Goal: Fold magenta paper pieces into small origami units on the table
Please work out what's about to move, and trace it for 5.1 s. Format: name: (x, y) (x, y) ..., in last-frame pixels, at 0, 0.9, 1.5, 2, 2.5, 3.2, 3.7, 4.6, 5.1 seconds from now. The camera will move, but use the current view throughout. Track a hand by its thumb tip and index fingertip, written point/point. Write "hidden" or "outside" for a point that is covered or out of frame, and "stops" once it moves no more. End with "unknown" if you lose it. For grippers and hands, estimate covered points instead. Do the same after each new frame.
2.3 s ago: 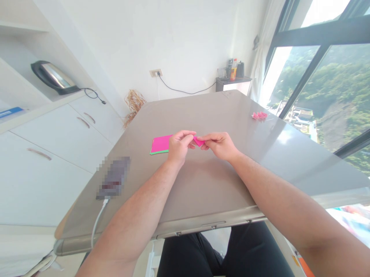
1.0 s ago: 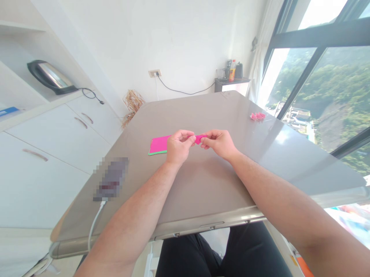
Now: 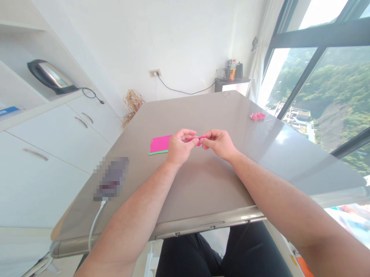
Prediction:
left hand: (200, 139)/(195, 135) (199, 138)/(198, 140) (201, 139)/(199, 140) (199, 137)/(197, 140) (198, 137)/(197, 141) (200, 141)/(200, 143) (200, 141)/(200, 142) (201, 140)/(198, 140) (198, 139)/(197, 142)

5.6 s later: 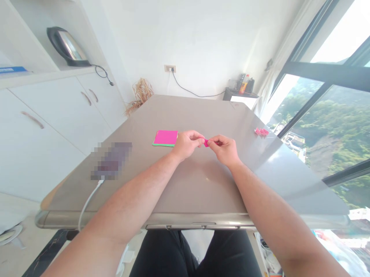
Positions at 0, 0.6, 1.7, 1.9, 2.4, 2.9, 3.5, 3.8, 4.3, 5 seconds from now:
folded magenta origami paper: (206, 143) (203, 141) (205, 143) (206, 142) (206, 141) (206, 143) (208, 143) (208, 142) (208, 139) (212, 138)
left hand: (205, 140)/(204, 141) (202, 139)/(200, 140) (208, 145)/(210, 138) (209, 147)/(210, 138) (210, 147)/(211, 140) (207, 146)/(210, 139) (208, 147)/(211, 139) (207, 147)/(210, 138) (204, 143)/(204, 142) (213, 140)/(211, 137)
right hand: (209, 143)/(208, 146) (207, 143)/(208, 147) (206, 144)/(207, 147) (206, 144)/(207, 146) (206, 144)/(206, 144) (209, 144)/(207, 142) (210, 145)/(208, 142) (210, 144)/(211, 143) (210, 140)/(213, 143) (214, 140)/(212, 139)

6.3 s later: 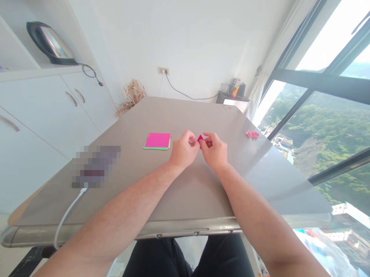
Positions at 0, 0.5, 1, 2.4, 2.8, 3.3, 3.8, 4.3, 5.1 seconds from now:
left hand: (197, 143)/(195, 142) (193, 140)/(196, 139) (199, 141)/(197, 134) (201, 140)/(200, 134) (200, 140)/(201, 136) (199, 140)/(202, 137) (199, 141)/(202, 134) (198, 142)/(202, 137) (197, 143)/(202, 138)
right hand: (202, 140)/(202, 138) (200, 145)/(195, 143) (197, 146)/(196, 140) (201, 143)/(198, 141) stops

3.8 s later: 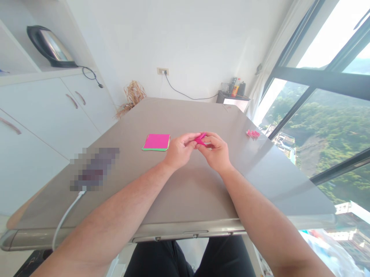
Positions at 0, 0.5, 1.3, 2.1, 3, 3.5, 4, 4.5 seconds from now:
folded magenta origami paper: (201, 139) (202, 140) (203, 142) (199, 140) (199, 140) (200, 143) (198, 153) (197, 154)
left hand: (198, 142)/(201, 134) (197, 143)/(201, 137) (196, 143)/(201, 139) (198, 141)/(199, 138) (197, 142)/(199, 138) (196, 146)/(198, 143) (199, 155)/(196, 156) (198, 156)/(195, 157)
right hand: (197, 145)/(197, 144) (199, 143)/(199, 144) (199, 144)/(198, 145) (195, 147)/(195, 143) (199, 146)/(193, 145) (200, 147)/(198, 150) (200, 153)/(202, 159) (198, 155)/(200, 160)

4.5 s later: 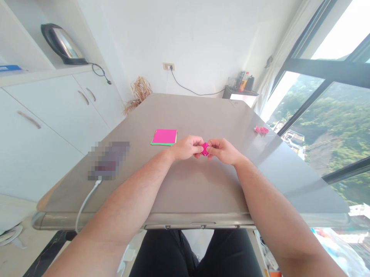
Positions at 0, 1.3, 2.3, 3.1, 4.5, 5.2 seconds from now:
folded magenta origami paper: (205, 148) (204, 138) (205, 137) (207, 137) (204, 135) (204, 138)
left hand: (205, 150)/(202, 152) (207, 140)/(207, 136) (208, 139)/(209, 136) (210, 138)/(209, 136) (206, 137)/(206, 134) (207, 138)/(205, 140)
right hand: (206, 150)/(208, 155) (206, 140)/(210, 137) (204, 139)/(203, 141) (209, 132)/(207, 138) (206, 138)/(207, 138) (207, 138)/(211, 133)

